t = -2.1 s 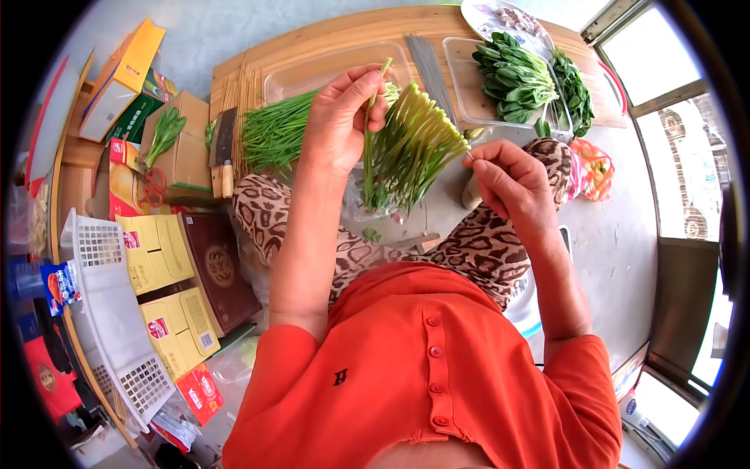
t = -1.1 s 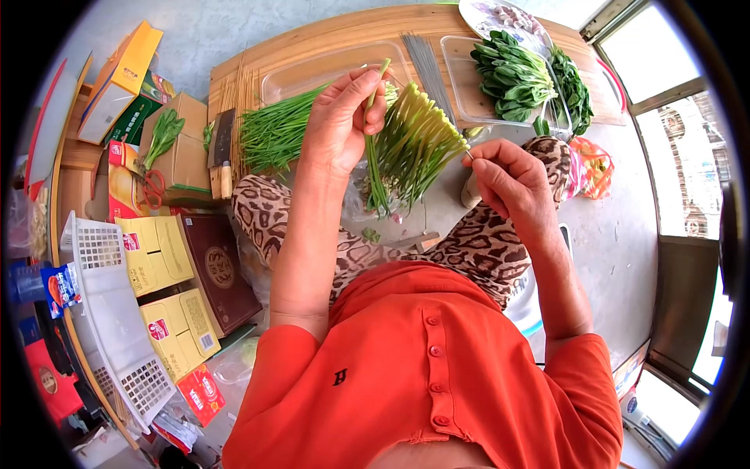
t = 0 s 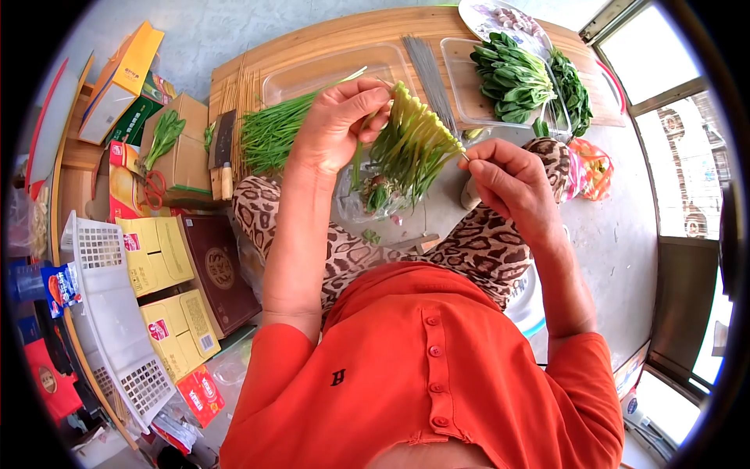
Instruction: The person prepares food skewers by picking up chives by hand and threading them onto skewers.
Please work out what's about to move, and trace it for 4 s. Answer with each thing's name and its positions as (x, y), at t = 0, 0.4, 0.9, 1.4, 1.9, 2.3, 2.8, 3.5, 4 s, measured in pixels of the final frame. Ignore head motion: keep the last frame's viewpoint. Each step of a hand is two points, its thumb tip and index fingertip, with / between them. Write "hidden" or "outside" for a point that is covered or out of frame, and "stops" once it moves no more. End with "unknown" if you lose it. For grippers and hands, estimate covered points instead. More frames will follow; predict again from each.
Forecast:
skewer full of threaded chives: (416, 136) (424, 126) (405, 138) (408, 92) (403, 92) (394, 64) (414, 70) (397, 84) (421, 58)
left hand: (380, 93)/(387, 90) (401, 105)/(408, 95) (409, 124)/(412, 97) (400, 162)/(401, 154) (416, 186)/(419, 181) (463, 179)/(458, 177) (474, 183)/(468, 167) (433, 161)/(430, 148) (466, 124)/(465, 108)
right hand: (477, 160)/(466, 168) (483, 150)/(472, 154) (503, 156)/(496, 146) (503, 124)/(492, 121) (488, 116)/(479, 111) (447, 101)/(441, 98) (456, 111)/(453, 106) (559, 279)/(559, 281) (591, 233)/(590, 226)

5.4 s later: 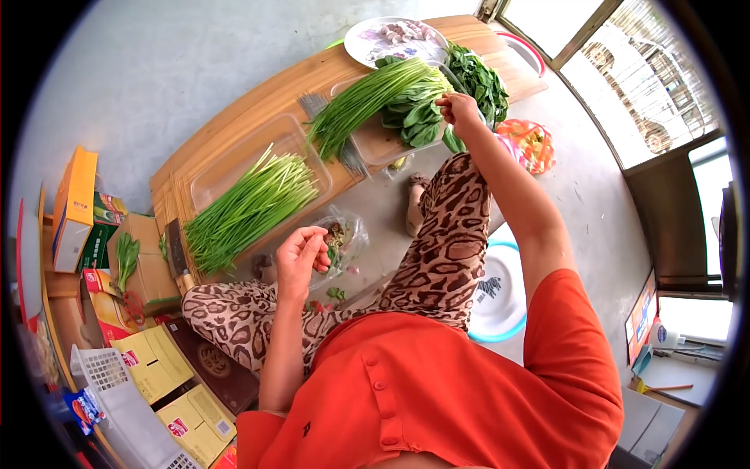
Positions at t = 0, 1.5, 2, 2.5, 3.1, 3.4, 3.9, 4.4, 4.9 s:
skewer full of threaded chives: (375, 94) (392, 88) (382, 92) stops
thin metal skewer: hidden hidden hidden hidden hidden (349, 160) (354, 222) (342, 218) (352, 204)
left hand: (318, 235)/(325, 233) (329, 253)/(335, 251) (334, 257)/(339, 256) (329, 262)/(334, 262) (334, 265)/(338, 266) (335, 264)/(338, 265) (340, 228)/(350, 223) (343, 249)/(351, 247) (277, 179)/(274, 174)
right hand: (444, 94)/(439, 94) (460, 110)/(455, 106) (394, 122)/(394, 121) (373, 184)/(378, 187) (367, 180)/(371, 186) (366, 186)/(372, 195) (358, 278)/(364, 289) (342, 185)/(336, 187) (344, 152)/(337, 160)

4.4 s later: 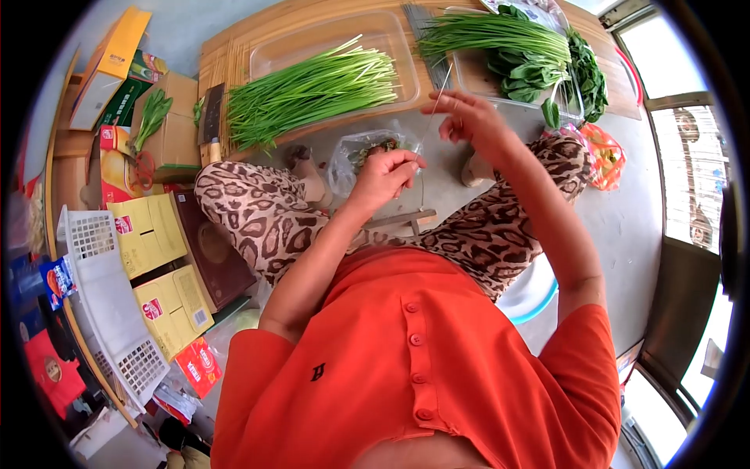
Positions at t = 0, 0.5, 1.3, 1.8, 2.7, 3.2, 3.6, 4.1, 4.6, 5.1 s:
thin metal skewer: (428, 131) (440, 123) (438, 128) (428, 134) (443, 150) (456, 155) stops
small handful of chives: hidden hidden (338, 50) outside (370, 128) (372, 128) (372, 129) (373, 129) (371, 128) (367, 130)
left hand: (415, 166)/(424, 167) (360, 68)/(357, 62) (352, 45)/(349, 40) outside (366, 77)/(370, 76) (370, 80)/(373, 77) unknown
right hand: (445, 97)/(433, 98) (454, 68)/(443, 72) (442, 72)/(433, 78) (427, 76)/(418, 84) (409, 100)/(393, 100) (412, 106)/(395, 105) unknown

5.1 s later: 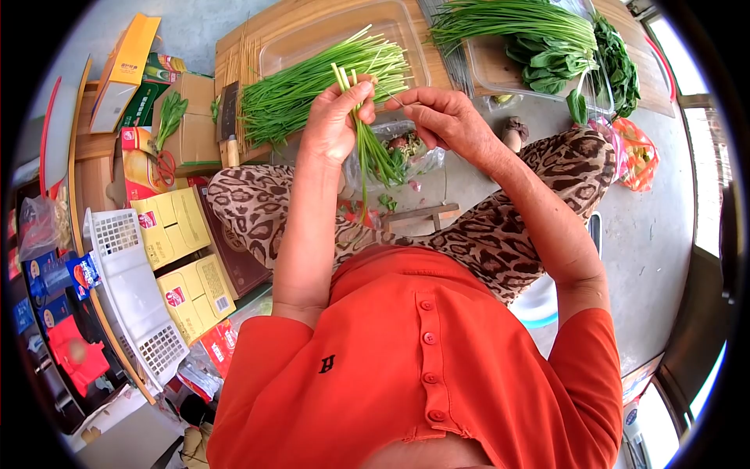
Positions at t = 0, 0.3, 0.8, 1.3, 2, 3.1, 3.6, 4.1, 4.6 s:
small handful of chives: (363, 131) (362, 132) (363, 139) (352, 134) (357, 137) (359, 138) (354, 138) (353, 140) (352, 144)
left hand: (364, 86)/(370, 80) (364, 88)/(370, 82) (369, 92)/(373, 87) (356, 83)/(366, 79) (355, 86)/(360, 83) (361, 88)/(367, 85) (360, 90)/(365, 87) (361, 93)/(365, 91) (362, 97)/(366, 96)

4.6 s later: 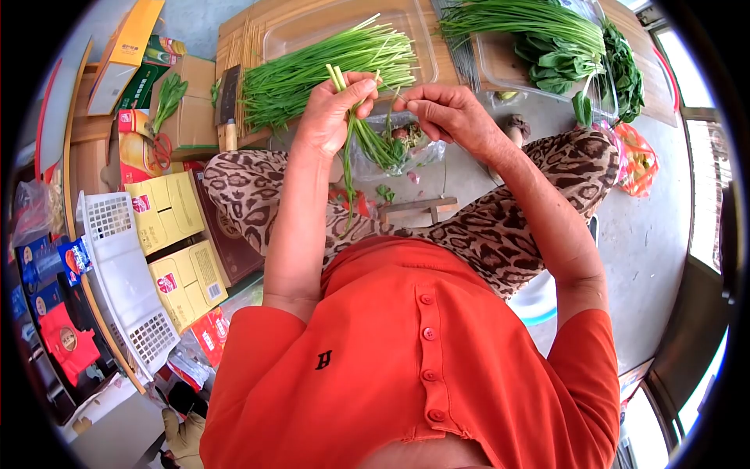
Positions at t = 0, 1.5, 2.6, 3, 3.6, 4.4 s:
left hand: (371, 83)/(375, 81) (356, 69)/(372, 76) (370, 76)/(377, 73) (370, 76)/(380, 72) (367, 77)/(379, 79) (385, 89)/(393, 91)

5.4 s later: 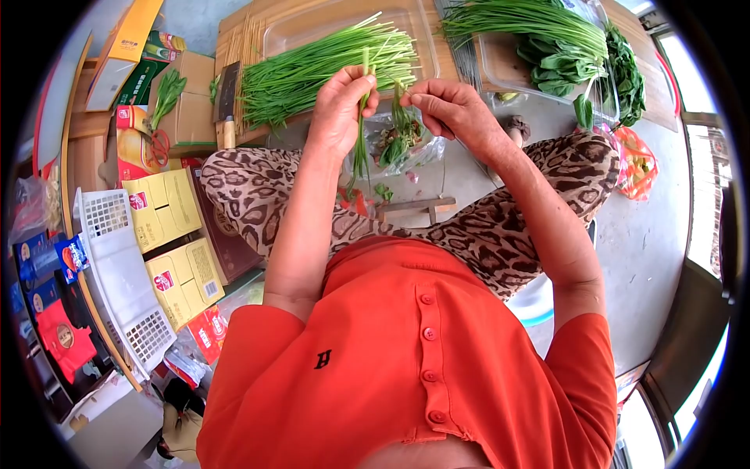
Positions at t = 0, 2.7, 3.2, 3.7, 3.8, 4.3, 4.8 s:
small handful of chives: (361, 127) (357, 125) (358, 126) (368, 121) (356, 107) (363, 113) (365, 123)

